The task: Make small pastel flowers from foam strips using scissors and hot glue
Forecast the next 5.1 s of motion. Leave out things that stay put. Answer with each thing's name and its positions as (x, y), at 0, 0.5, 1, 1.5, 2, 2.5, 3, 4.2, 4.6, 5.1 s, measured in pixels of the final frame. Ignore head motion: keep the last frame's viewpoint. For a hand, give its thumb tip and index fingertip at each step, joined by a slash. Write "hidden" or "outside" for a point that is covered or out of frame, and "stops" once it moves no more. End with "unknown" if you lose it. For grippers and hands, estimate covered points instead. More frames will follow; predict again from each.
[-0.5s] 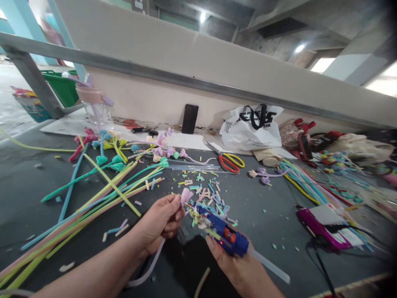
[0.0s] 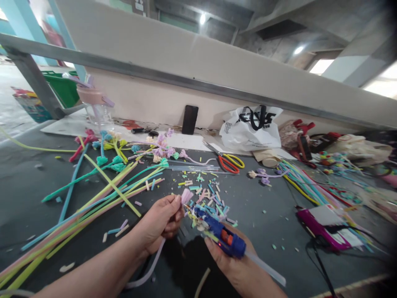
blue hot glue gun: (220, 233) (247, 213) (257, 203) stops
lavender foam flower with long stem: (185, 199) (182, 196) (183, 197) (182, 195) (183, 195) (185, 198) (188, 200) (188, 201) (189, 204) (189, 209)
short lavender foam piece: hidden (191, 213) (191, 213) (191, 213) (189, 213) (195, 202) (197, 210) hidden hidden hidden
right hand: (208, 239)/(206, 231) (237, 220)/(240, 217) (237, 204)/(231, 201) (197, 213)/(194, 210) (199, 208)/(198, 210) (200, 202)/(201, 207) (202, 205)/(197, 209) (202, 194)/(196, 194) (196, 207)/(186, 190) (195, 206)/(191, 204)

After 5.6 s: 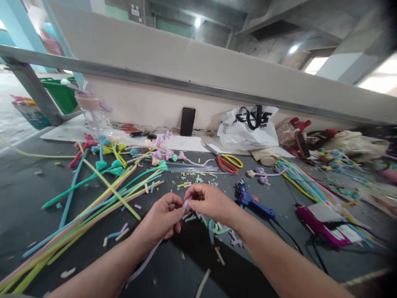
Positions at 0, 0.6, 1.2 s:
left hand: (190, 205)/(183, 207) (181, 201)/(181, 202) (191, 210)/(189, 211)
right hand: (191, 205)/(186, 202) (192, 193)/(187, 187) (190, 206)/(187, 189)

